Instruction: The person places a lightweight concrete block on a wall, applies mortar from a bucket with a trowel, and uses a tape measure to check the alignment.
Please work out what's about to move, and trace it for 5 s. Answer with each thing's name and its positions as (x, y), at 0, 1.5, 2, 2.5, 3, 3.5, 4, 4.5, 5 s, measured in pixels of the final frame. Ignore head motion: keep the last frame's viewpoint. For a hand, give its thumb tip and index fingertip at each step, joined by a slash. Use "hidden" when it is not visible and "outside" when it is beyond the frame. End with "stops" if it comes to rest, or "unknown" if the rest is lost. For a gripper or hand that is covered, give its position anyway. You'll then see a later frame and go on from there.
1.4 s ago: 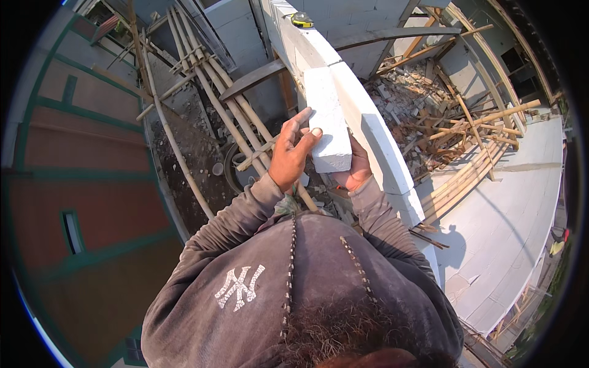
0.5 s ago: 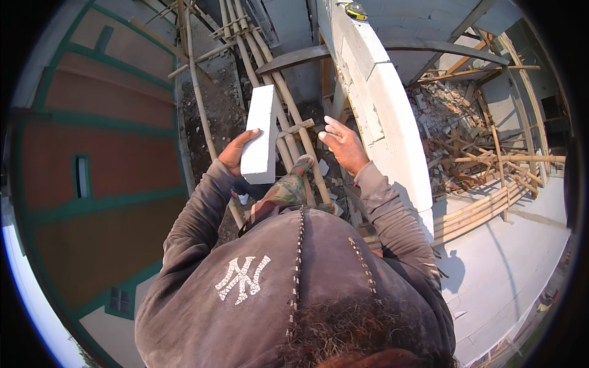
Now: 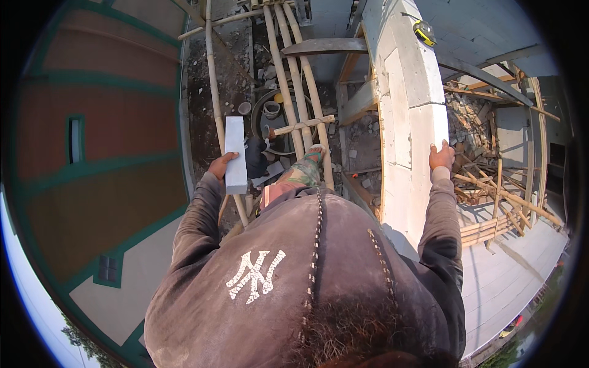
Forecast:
white lightweight concrete block: (236, 155) (254, 26) outside outside outside outside stops
left hand: (237, 154)/(240, 158) (248, 37)/(236, 24) outside outside outside outside stops
right hand: (433, 147)/(445, 141) (432, 162)/(441, 156) (432, 170)/(440, 166) (337, 173)/(343, 180) (321, 143)/(323, 153) (314, 134)/(317, 146) (309, 126)/(314, 143) (297, 118)/(299, 134) (300, 116)/(300, 131)

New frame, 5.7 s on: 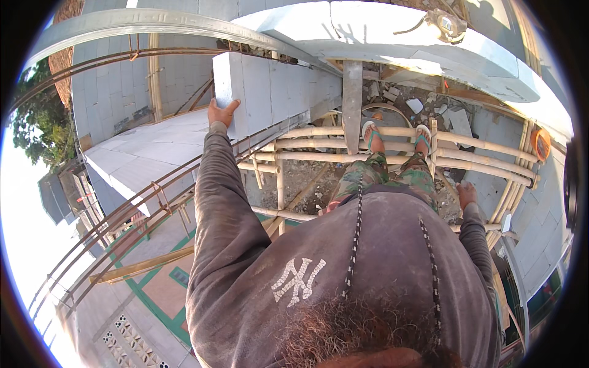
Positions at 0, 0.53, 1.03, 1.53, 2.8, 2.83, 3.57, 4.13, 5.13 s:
white lightweight concrete block: (227, 83) (230, 84) (231, 79) (232, 77) (232, 79) (232, 78) (231, 64) (229, 65) (230, 96)
left hand: (238, 101)/(218, 99) (238, 102)/(217, 97) (243, 99)/(220, 94) (244, 98)/(222, 92) (246, 109)/(221, 99) (246, 109)/(221, 99) (247, 71)/(213, 63) (244, 73)/(213, 66) (267, 97)/(229, 85)
right hand: (457, 184)/(462, 184) (458, 178)/(461, 176) (463, 168)/(467, 166) (463, 161)/(466, 162) (456, 162)/(461, 160) (455, 162)/(461, 160) (452, 175)/(457, 172) (449, 184)/(453, 181) (442, 132)/(447, 122)

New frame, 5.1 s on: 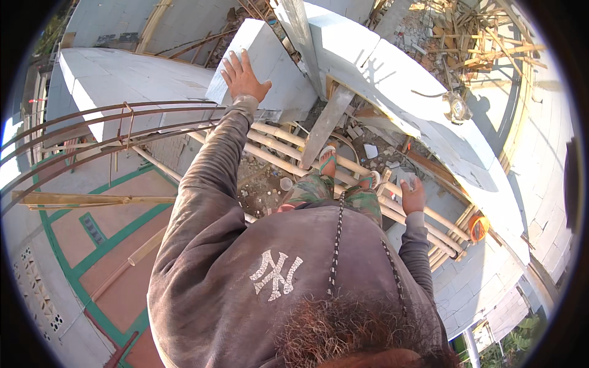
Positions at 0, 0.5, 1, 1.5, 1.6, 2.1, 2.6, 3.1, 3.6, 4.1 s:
left hand: (269, 81)/(244, 50) (276, 184)/(260, 182) (282, 213)/(282, 219) (280, 196)/(277, 196) (279, 193)/(276, 195) (295, 209)/(288, 211) (230, 178)/(224, 176) (81, 117)/(79, 112) (102, 87)/(97, 83) (102, 90)/(100, 86)
right hand: (403, 182)/(410, 176) (407, 95)/(414, 74) (398, 90)/(411, 71) (394, 86)/(404, 73) (397, 86)/(408, 76) (395, 82)/(405, 73) (392, 82)/(403, 74) (396, 65)/(414, 64) (391, 62)/(419, 68) (397, 66)/(420, 71)

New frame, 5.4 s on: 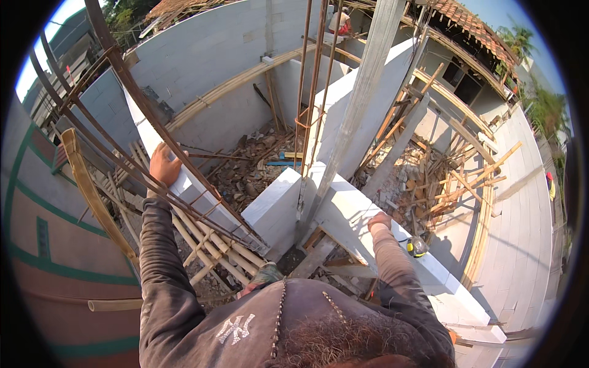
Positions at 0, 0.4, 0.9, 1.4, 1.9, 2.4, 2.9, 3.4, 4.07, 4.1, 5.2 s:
right hand: (373, 223)/(374, 221) (376, 224)/(380, 220) (375, 221)/(381, 220) (373, 223)/(383, 221) (374, 223)/(385, 221) (378, 227)/(382, 224) (377, 224)/(382, 223) (377, 222)/(385, 222) (381, 222)/(391, 225) (379, 222)/(388, 224) (366, 225)/(378, 221)

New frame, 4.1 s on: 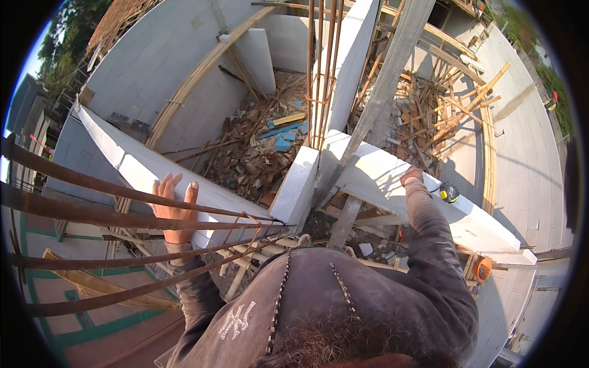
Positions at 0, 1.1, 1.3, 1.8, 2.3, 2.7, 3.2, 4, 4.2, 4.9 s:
left hand: (195, 185)/(181, 176) (188, 187)/(174, 181) (181, 186)/(168, 178) (169, 180)/(148, 173) (181, 183)/(163, 178) (190, 183)/(170, 177) (191, 184)/(171, 177) (195, 188)/(174, 177) (189, 192)/(169, 182) (194, 186)/(173, 176)
right hand: (402, 174)/(411, 174) (393, 182)/(403, 174) (387, 204)/(397, 192) (387, 294)/(388, 292) (397, 206)/(403, 199) (396, 174)/(406, 167) (392, 190)/(403, 177) (369, 246)/(369, 243) (348, 221)/(347, 215) (344, 199)/(333, 188)

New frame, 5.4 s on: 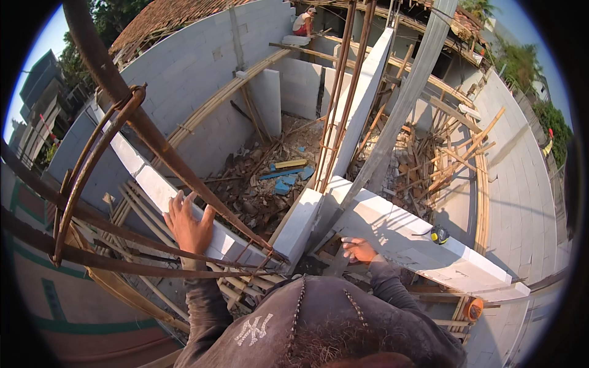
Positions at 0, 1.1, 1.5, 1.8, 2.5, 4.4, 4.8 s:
right hand: (346, 247)/(342, 244) (359, 292)/(360, 287) stops

